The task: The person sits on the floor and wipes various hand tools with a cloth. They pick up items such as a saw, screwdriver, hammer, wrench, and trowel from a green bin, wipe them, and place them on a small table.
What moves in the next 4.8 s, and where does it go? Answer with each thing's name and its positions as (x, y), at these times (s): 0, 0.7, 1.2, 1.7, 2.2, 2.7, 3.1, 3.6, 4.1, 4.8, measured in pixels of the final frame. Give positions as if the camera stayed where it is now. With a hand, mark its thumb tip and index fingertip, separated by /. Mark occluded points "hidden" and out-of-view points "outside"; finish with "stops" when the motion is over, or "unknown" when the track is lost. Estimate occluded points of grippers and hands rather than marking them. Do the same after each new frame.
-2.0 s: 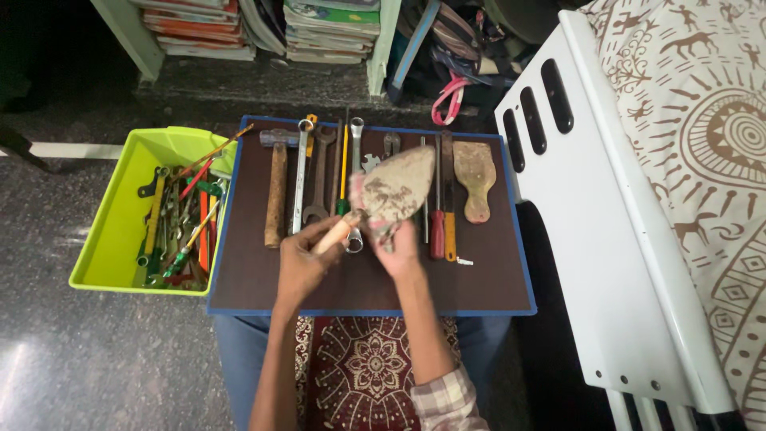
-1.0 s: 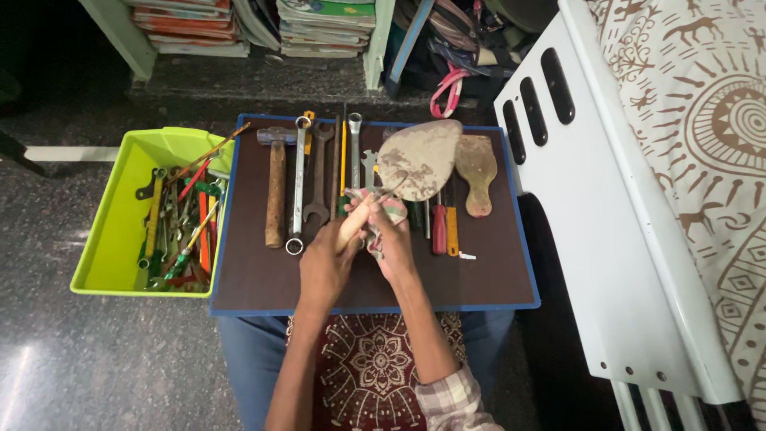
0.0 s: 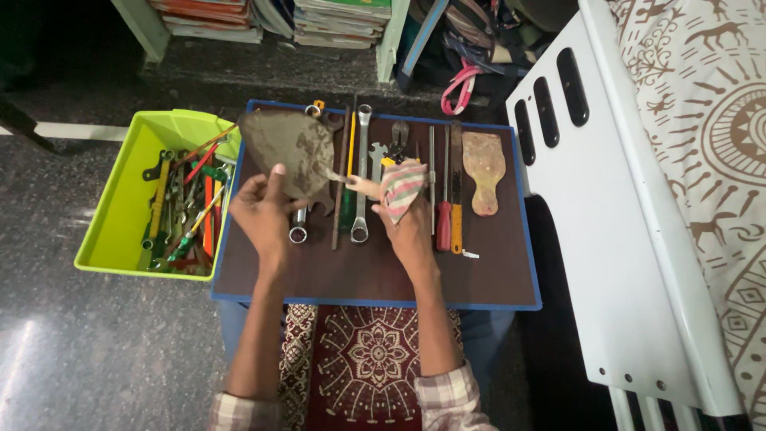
trowel with orange handle: (314, 164) (325, 174) (330, 179) (336, 164) (405, 146) (402, 172) (389, 181) (410, 150) (410, 150) (539, 183)
pink striped cloth: (403, 187) (429, 182) (370, 187) (373, 195) (380, 197) (400, 219) (406, 213) (395, 242) (405, 248) (546, 271)
left hand: (278, 169)/(283, 184) (307, 186)/(305, 191) (325, 201)/(320, 212) (313, 172)/(310, 181) (361, 217)/(359, 203) (367, 234)/(346, 211) (323, 222)/(326, 214) (364, 221)/(385, 226) (383, 210)/(399, 214) (385, 234)/(389, 229)
right hand: (375, 211)/(388, 185) (409, 205)/(432, 171) (379, 210)/(370, 173) (371, 213)/(387, 175) (383, 199)/(372, 190) (397, 196)/(397, 195) (424, 193)/(426, 170) (414, 196)/(381, 200) (396, 204)/(396, 206) (524, 230)/(530, 232)

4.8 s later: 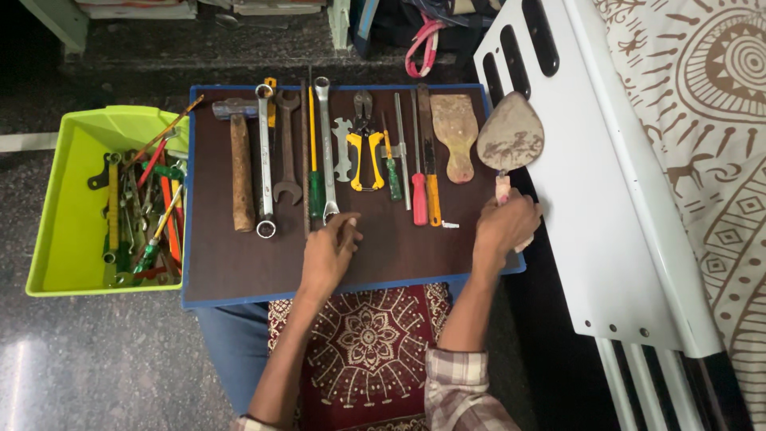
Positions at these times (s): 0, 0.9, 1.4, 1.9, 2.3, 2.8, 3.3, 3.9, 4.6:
trowel with orange handle: (509, 150) (478, 156) (477, 164) stops
pink striped cloth: (523, 239) (502, 200) (384, 206) (389, 200) (399, 193) (397, 196) (396, 200) (400, 198) (397, 179)
rusty orange hacksaw blade: (165, 129) (165, 129) (165, 129) (165, 129) (165, 129) (165, 129) (165, 148) (106, 127) (272, 164)
left hand: (352, 223)/(357, 217) (349, 224)/(354, 215) (131, 201)/(126, 191) (150, 229)/(133, 224) (168, 184)/(167, 163) (171, 166)/(170, 158) (184, 171)/(185, 160) (130, 132)/(117, 103) (264, 166)/(168, 165)
right hand: (497, 200)/(503, 201) (490, 190)/(506, 191) (405, 166)/(390, 172) (408, 165)/(395, 171) (419, 161)/(407, 167) (417, 162)/(403, 167) (416, 166)/(401, 170) (422, 164)/(407, 167) (392, 184)/(406, 156)

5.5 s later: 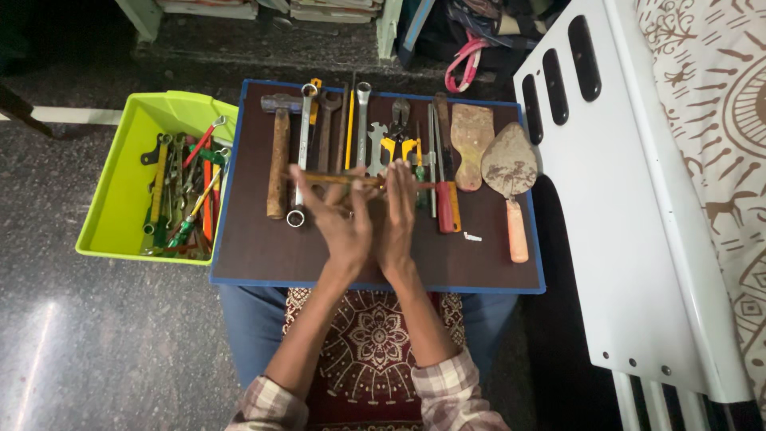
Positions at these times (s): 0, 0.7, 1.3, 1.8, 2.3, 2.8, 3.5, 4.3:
pink striped cloth: (378, 192) (396, 200) (461, 189) (410, 173) (436, 169) (360, 180) (409, 197) (469, 199)
rusty orange hacksaw blade: (365, 181) (432, 170) (364, 175) (376, 180) (350, 184) (395, 159) (381, 153) (357, 178)
left hand: (355, 182)/(294, 163) (341, 189)/(339, 180) (261, 186)/(271, 188) (298, 191)/(305, 194) (253, 193)/(262, 197) (330, 198)/(336, 199) (318, 189)/(295, 168) (270, 192)/(279, 191)
right hand: (384, 192)/(394, 166) (413, 177)/(408, 165) (475, 174)/(477, 154) (398, 187)/(397, 161) (429, 186)/(430, 158) (345, 204)/(343, 183) (432, 185)/(437, 170) (488, 188)/(501, 180)

